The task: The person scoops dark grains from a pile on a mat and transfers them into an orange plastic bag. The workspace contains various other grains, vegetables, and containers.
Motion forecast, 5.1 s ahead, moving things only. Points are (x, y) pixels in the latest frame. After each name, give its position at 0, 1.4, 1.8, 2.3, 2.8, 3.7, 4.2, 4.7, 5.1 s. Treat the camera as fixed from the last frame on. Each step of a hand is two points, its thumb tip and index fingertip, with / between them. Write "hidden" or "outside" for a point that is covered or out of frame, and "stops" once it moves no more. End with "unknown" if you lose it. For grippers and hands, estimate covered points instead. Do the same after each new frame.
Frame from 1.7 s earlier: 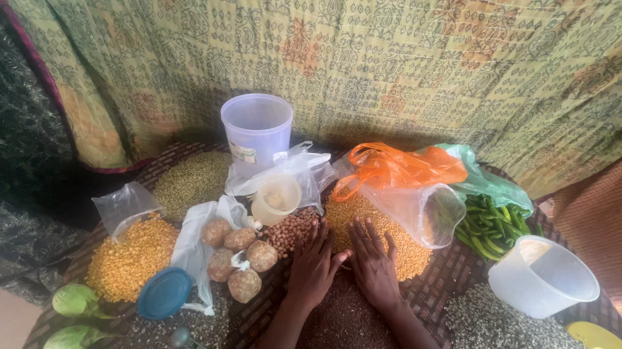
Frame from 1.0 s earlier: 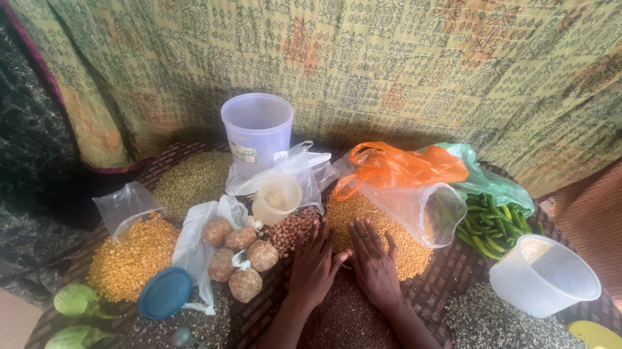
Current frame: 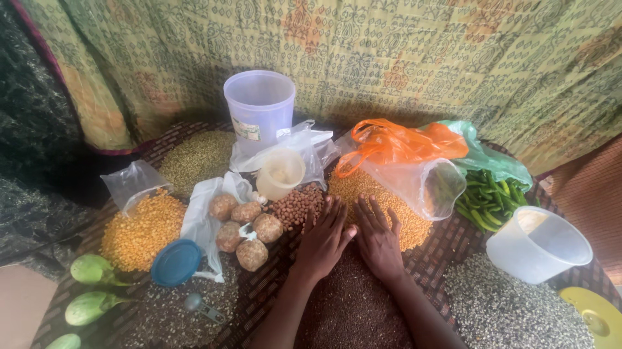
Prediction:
orange plastic bag: (402, 143) (402, 143) (393, 144) (368, 164) (362, 228) (362, 242) (356, 235) (353, 235) (357, 209)
left hand: (355, 230)/(343, 202) (328, 226)/(348, 210) (335, 225)/(343, 210) (339, 213)/(342, 201) (354, 210)/(349, 204) (339, 247)/(339, 215) (338, 239)/(323, 204) (323, 234)/(329, 214) (322, 236)/(337, 223)
right hand: (355, 229)/(356, 202) (368, 171)/(380, 151) (386, 155)/(393, 144) (394, 160)/(394, 162) (374, 208)/(361, 206) (395, 229)/(382, 214) (378, 237)/(375, 229) (382, 234)/(372, 206) (393, 221)/(397, 188)

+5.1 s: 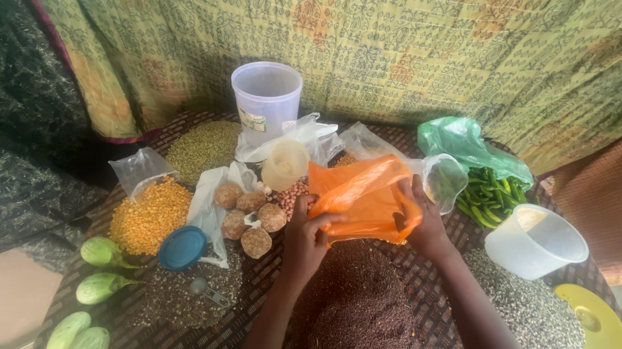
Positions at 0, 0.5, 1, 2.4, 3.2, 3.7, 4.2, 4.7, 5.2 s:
orange plastic bag: (362, 200) (356, 201) (346, 206) (351, 208) (343, 197) (350, 208) (346, 202) (339, 199) (346, 203)
left hand: (327, 226)/(342, 213) (331, 235)/(325, 211) (319, 239)/(321, 210) (321, 240)/(321, 214) (320, 237)/(319, 206) (319, 237)/(319, 206) (325, 235)/(319, 205) (319, 237)/(321, 202) (318, 237)/(319, 205)
right hand: (397, 214)/(401, 181) (435, 200)/(427, 186) (381, 228)/(375, 201) (339, 256)/(342, 265) (342, 213)/(336, 201) (324, 286)/(336, 272) (334, 227)/(336, 241) (342, 202)/(337, 203) (320, 276)/(331, 266)

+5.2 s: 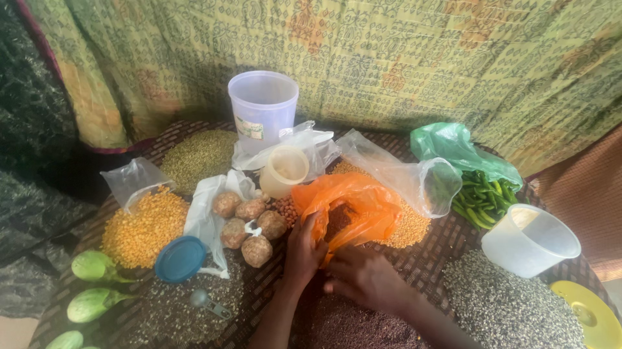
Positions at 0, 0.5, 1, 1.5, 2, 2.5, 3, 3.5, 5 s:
right hand: (326, 283)/(336, 272) (332, 276)/(342, 281) (330, 198)/(336, 198) (337, 207)/(334, 204) (328, 281)/(337, 272) (330, 279)/(340, 284) (327, 196)/(333, 197) (332, 212)/(331, 211) (327, 216)/(335, 228)

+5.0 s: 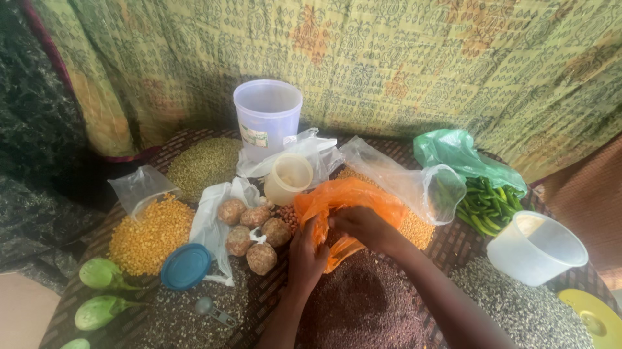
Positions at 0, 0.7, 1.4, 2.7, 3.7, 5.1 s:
left hand: (323, 243)/(318, 212) (323, 244)/(317, 211) (322, 243)/(318, 213) (323, 244)/(317, 210) (329, 233)/(315, 212) (323, 231)/(306, 206)
right hand: (331, 222)/(339, 234) (341, 238)/(333, 233) (334, 306)/(346, 301) (341, 220)/(338, 217) (366, 293)/(348, 275) (356, 273)/(336, 276)

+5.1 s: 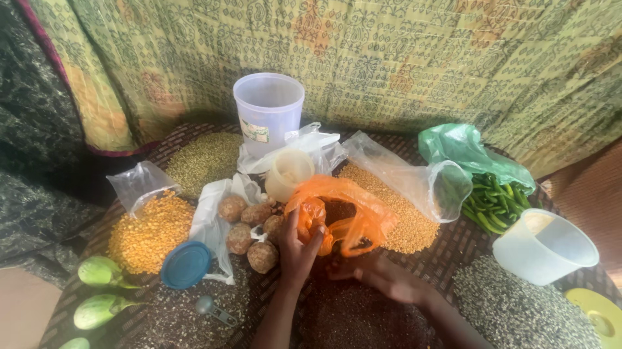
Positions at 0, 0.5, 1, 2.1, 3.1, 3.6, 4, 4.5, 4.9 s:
orange plastic bag: (343, 211) (343, 209) (342, 210) (342, 212) (347, 211) (342, 205) (338, 199) (343, 209) (344, 207)
right hand: (355, 270)/(335, 273) (363, 277)/(338, 268) (384, 275)/(352, 258) (364, 288)/(344, 262) (337, 282)/(349, 298) (340, 180)/(340, 196) (343, 193)/(331, 190) (350, 262)/(329, 266) (323, 280)/(314, 264)

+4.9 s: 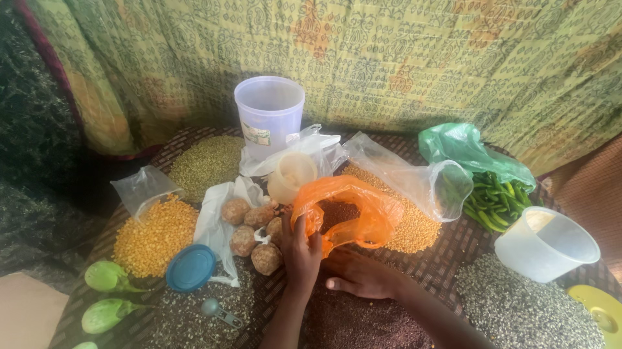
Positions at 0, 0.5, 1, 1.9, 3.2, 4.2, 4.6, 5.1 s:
left hand: (313, 231)/(302, 212) (312, 233)/(303, 213) (312, 234)/(305, 212) (329, 229)/(311, 206) (324, 238)/(326, 211) (319, 232)/(329, 211) (331, 237)/(313, 202) (333, 232)/(310, 203)
right hand: (327, 282)/(317, 267) (345, 274)/(336, 268) (332, 299)/(340, 292) (336, 203)/(336, 205) (367, 203)/(359, 189) (359, 272)/(360, 269) (345, 301)/(353, 299) (322, 208)/(329, 213)

